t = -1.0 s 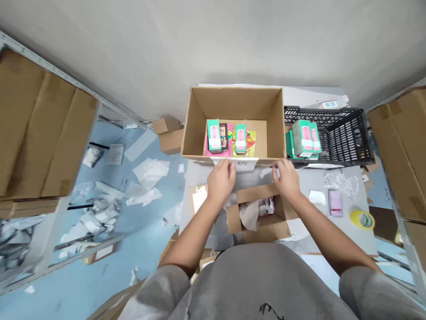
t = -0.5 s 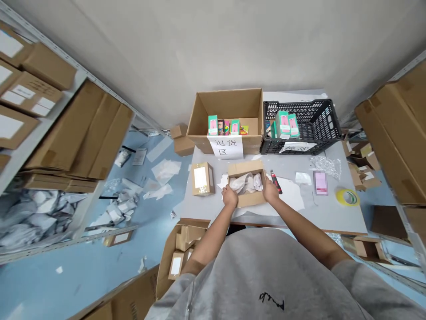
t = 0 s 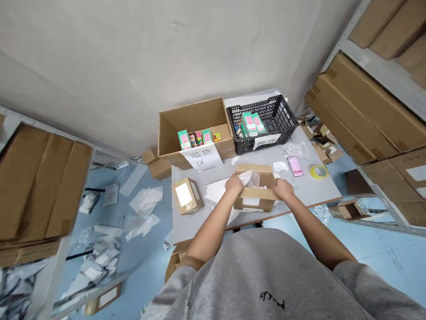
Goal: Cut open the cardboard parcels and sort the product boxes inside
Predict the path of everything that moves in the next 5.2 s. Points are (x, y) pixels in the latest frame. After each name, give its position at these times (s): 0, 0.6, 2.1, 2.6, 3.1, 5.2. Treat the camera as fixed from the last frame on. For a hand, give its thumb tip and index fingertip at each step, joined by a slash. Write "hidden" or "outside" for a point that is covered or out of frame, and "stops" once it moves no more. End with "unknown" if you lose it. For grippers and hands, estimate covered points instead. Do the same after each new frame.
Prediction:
open cardboard box with packing paper: (256, 188) (339, 152) hidden hidden hidden hidden
small taped cardboard parcel with white label: (187, 196) (187, 196) (226, 187) stops
red and black utility knife: (258, 176) (258, 176) (257, 175) (239, 173) (224, 183) (222, 185)
left hand: (248, 173)/(243, 169) (225, 179)/(221, 170) (218, 191)/(208, 190) (217, 189)/(211, 187) stops
right hand: (275, 187)/(275, 183) (260, 171)/(257, 161) (258, 181)/(259, 176) (231, 179)/(232, 177) (220, 187)/(215, 184) (220, 187)/(216, 184)

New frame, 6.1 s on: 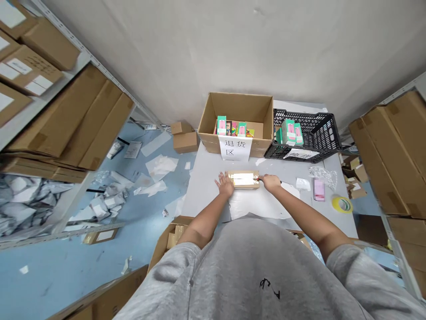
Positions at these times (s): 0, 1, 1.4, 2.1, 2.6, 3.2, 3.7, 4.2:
red and black utility knife: (263, 179) (273, 186) (261, 187) (261, 185) (258, 186) (257, 185) (265, 181) (268, 187)
left hand: (233, 181)/(228, 170) (251, 180)/(244, 174) (250, 180)/(245, 173) (251, 180)/(249, 171) (251, 179)/(249, 171) (252, 178)/(249, 171) (257, 190)/(256, 179) (259, 191)/(255, 184)
right hand: (266, 180)/(259, 178) (271, 180)/(270, 179) (259, 181)/(259, 182) (256, 181)/(261, 180) (256, 180)/(256, 181) (256, 178)/(255, 180) (255, 181)/(260, 179) (266, 182)/(265, 178)

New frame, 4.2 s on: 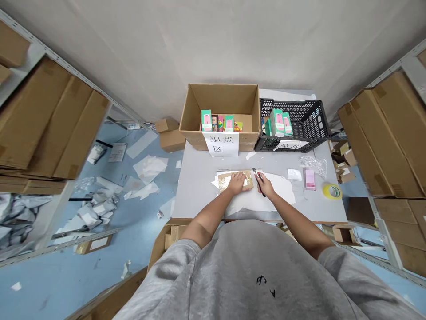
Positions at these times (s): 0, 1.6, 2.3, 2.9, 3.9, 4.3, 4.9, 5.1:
red and black utility knife: (259, 182) hidden (250, 179) (259, 178) (247, 183) (247, 184) (247, 184) (256, 180)
left hand: (251, 187)/(246, 180) (250, 188)/(246, 173) (233, 168)/(224, 168) (239, 178)/(231, 173) (241, 175)/(238, 167) (241, 174)/(238, 167) (240, 173)/(237, 168) (244, 178)/(239, 168)

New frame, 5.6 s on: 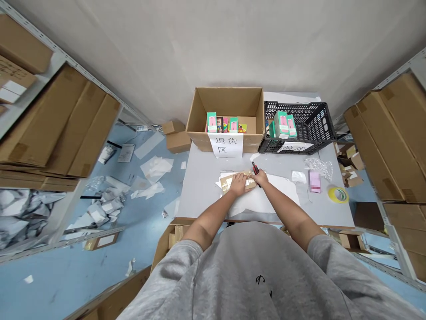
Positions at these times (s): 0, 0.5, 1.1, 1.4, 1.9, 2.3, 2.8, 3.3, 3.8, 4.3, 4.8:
red and black utility knife: (256, 172) (262, 186) (264, 192) (268, 181) (266, 183) (269, 186) (269, 186) (266, 185) (264, 183) (238, 177) (237, 176)
left hand: (250, 190)/(247, 179) (253, 188)/(248, 181) (253, 189)/(249, 182) (245, 190)/(243, 174) (233, 193)/(230, 180) (231, 183)/(230, 178) (234, 177)/(229, 183) (229, 171)/(225, 172) (235, 177)/(221, 173) (234, 181)/(227, 176) (235, 180)/(229, 180)
right hand: (248, 176)/(254, 172) (259, 183)/(257, 176) (258, 189)/(257, 183) (265, 183)/(267, 176) (258, 190)/(258, 175) (249, 184)/(251, 171) (248, 197)/(253, 179) (251, 171)/(255, 168) (266, 187)/(266, 184) (240, 179)/(236, 175) (237, 178)/(232, 175)

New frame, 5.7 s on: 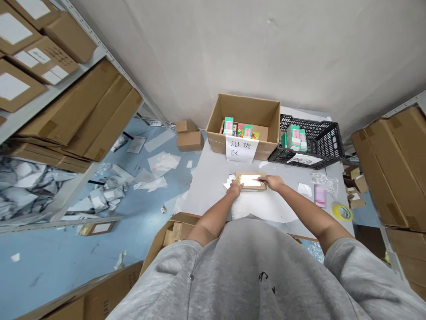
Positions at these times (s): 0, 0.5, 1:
red and black utility knife: (262, 180) (249, 179) (253, 180)
right hand: (263, 181)/(258, 179) (249, 181)/(243, 178) (256, 183)/(249, 180)

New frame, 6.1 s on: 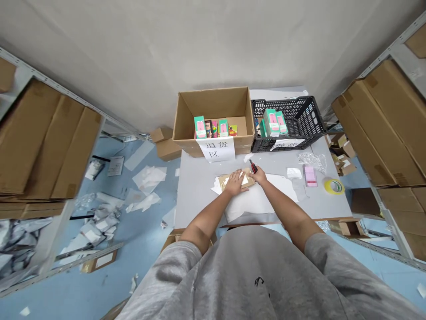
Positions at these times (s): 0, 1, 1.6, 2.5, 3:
left hand: (248, 188)/(245, 173) (253, 183)/(249, 177) (251, 185)/(246, 168) (233, 174)/(220, 172) (246, 182)/(242, 172)

